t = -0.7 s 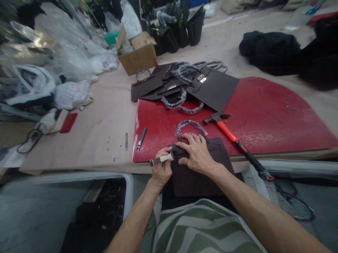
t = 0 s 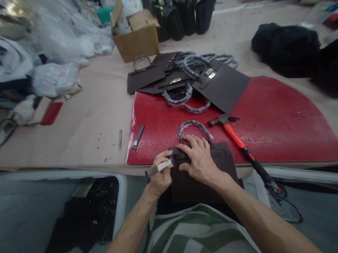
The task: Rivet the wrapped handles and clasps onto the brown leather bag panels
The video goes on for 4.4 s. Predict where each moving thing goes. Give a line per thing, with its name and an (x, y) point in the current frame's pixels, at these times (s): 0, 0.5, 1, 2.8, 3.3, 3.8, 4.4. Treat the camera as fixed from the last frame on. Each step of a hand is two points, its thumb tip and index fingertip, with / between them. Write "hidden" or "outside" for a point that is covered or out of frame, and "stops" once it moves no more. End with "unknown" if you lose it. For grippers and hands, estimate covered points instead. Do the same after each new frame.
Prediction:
wide silver punch tool: (161, 167) (160, 165) (161, 166) hidden hidden hidden (164, 178)
right hand: (180, 165)/(177, 147) (182, 163)/(181, 156) (181, 163)/(181, 154) (179, 161)/(177, 149) (179, 160)/(177, 152) (180, 161)/(178, 153) (179, 160)/(179, 154)

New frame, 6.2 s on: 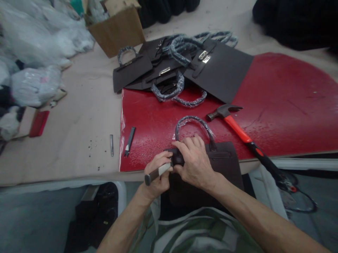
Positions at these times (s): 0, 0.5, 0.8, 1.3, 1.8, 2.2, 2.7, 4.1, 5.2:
claw hammer with orange and black handle: (248, 141) (248, 141) (245, 144) (318, 146) (271, 150) (256, 151) (272, 140) stops
wide silver punch tool: (159, 171) (163, 165) (165, 161) (170, 158) (173, 156) (169, 158) (163, 161) (155, 167) (213, 169)
left hand: (170, 166)/(172, 162) (171, 165)/(173, 163) (171, 164)/(174, 162) (173, 165)/(177, 161) (173, 164)/(177, 162) (172, 164)/(177, 160) (170, 163)/(173, 161) (169, 165)/(170, 162) (224, 167)/(227, 163)
right hand: (175, 163)/(173, 144) (235, 143)/(240, 133) (245, 147)/(252, 149) (309, 178)/(287, 184) unknown

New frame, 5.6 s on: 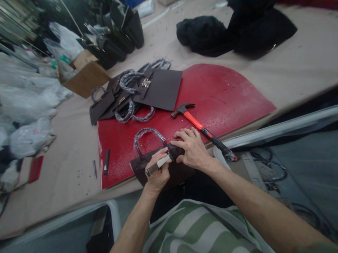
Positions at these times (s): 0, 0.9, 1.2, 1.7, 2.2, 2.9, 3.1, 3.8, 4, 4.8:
claw hammer with orange and black handle: (202, 129) (202, 129) (202, 129) (202, 129) (202, 129) (221, 145) (323, 111) (200, 128) (203, 129) (203, 129)
wide silver punch tool: (159, 164) (162, 165) (161, 161) (162, 153) (171, 147) (174, 146) (173, 145) (171, 147) (171, 147) (80, 169)
left hand: (167, 158)/(168, 156) (168, 158)/(170, 157) (169, 156)/(170, 154) (170, 153)/(171, 151) (172, 153)/(174, 151) (171, 153)/(175, 152) (171, 153)/(174, 153) (172, 153)/(175, 152) (172, 153)/(176, 150) (81, 175)/(82, 179)
right hand: (177, 158)/(171, 143) (177, 157)/(171, 144) (177, 157)/(171, 144) (176, 159)/(171, 142) (204, 137)/(204, 132) (219, 171)/(240, 178) (236, 174)/(246, 180) (190, 141)/(188, 130) (179, 154)/(172, 143) (176, 153)/(171, 141)

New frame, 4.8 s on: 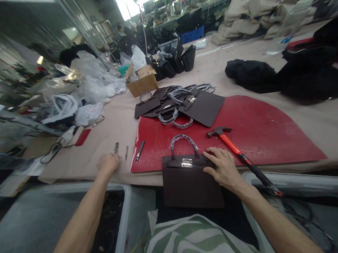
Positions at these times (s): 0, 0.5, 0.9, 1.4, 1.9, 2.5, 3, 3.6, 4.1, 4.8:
dark flat pronged chisel: (140, 150) (140, 150) (140, 150) (140, 150) (140, 150) (140, 150) (141, 148) (149, 156) (168, 161) (173, 165)
left hand: (118, 155)/(117, 158) (177, 167)/(178, 165) (170, 157)/(167, 163) (170, 154)/(171, 157) (172, 158)/(173, 151) (155, 154)/(157, 149) (140, 153)/(137, 156) (153, 159)/(151, 157) (173, 162)/(172, 159) (178, 165)/(179, 161)
right hand: (205, 166)/(203, 154) (204, 166)/(202, 156) (202, 160)/(206, 162) (201, 158)/(201, 158) (199, 155)/(195, 149) (181, 162)/(180, 154) (182, 170)/(180, 154) (183, 174)/(184, 154) stops

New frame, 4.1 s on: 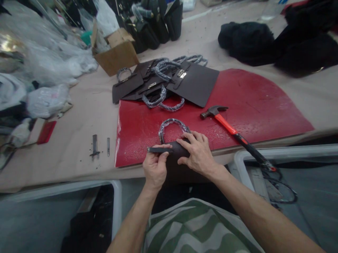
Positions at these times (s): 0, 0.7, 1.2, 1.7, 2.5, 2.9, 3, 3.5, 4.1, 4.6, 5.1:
claw hammer with orange and black handle: (234, 134) (234, 134) (234, 134) (234, 134) (248, 143) outside (228, 164) (226, 137) (227, 139) stops
dark flat pronged chisel: (160, 150) (167, 154) (168, 152) (173, 149) (176, 147) (176, 147) (176, 148) (175, 147) (174, 154) stops
left hand: (167, 151)/(164, 147) (172, 153)/(173, 148) (173, 152)/(175, 148) (176, 151)/(178, 148) stops
right hand: (178, 159)/(177, 140) (178, 159)/(178, 140) (178, 159)/(177, 140) (208, 139)/(209, 126) (237, 151)/(244, 162) (263, 164)/(263, 174) (231, 162)/(239, 171) (217, 139)/(219, 134) (186, 157)/(184, 138) stops

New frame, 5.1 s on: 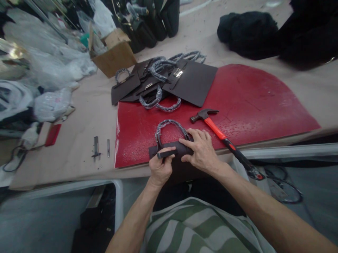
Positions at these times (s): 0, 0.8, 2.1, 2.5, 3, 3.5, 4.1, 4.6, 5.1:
claw hammer with orange and black handle: (223, 139) (223, 139) outside (225, 134) stops
dark flat pronged chisel: (166, 154) (173, 151) (172, 151) (173, 150) (170, 152) (88, 145) (90, 147) (90, 150) (89, 155)
thin round metal punch: (108, 148) (108, 148) (108, 148) (108, 148) (108, 148) (108, 148) (108, 148) (102, 140) (165, 142)
left hand: (171, 153)/(173, 150) (175, 150)/(178, 149) (176, 150)/(178, 147) (176, 151)/(178, 147) (175, 151)/(177, 149) (99, 148)/(100, 148) (95, 150)/(97, 147) (107, 143)/(106, 145) (168, 144)/(169, 145)
right hand: (182, 156)/(179, 140) (186, 152)/(184, 136) (271, 156)/(270, 167) (222, 136)/(227, 144) (177, 160)/(176, 140) (178, 157)/(175, 140) (176, 153)/(176, 138) (177, 157)/(176, 139) (177, 160)/(176, 139)

